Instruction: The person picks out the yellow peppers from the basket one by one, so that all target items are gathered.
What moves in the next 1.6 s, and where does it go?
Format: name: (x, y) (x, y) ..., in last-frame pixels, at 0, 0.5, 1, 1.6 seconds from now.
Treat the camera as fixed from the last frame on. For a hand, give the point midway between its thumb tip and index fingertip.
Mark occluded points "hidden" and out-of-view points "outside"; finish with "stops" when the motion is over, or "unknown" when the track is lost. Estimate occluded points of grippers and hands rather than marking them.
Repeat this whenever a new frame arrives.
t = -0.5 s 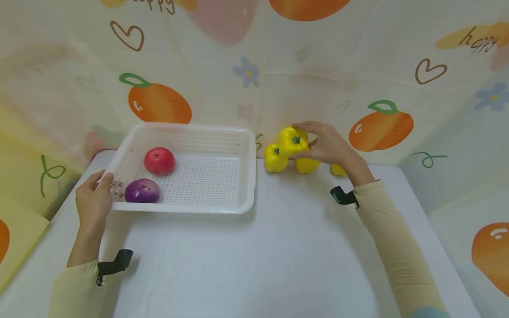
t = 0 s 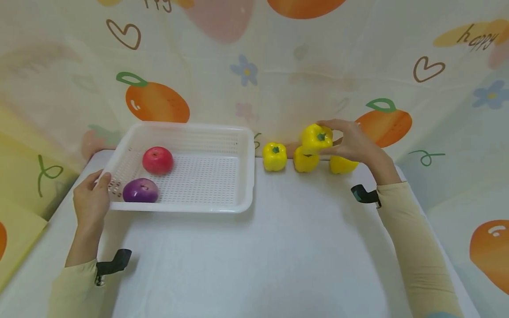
yellow bell pepper: (317, 139) (349, 137) (377, 144) (376, 162)
right hand: (312, 139) (346, 138) (375, 142) (374, 159)

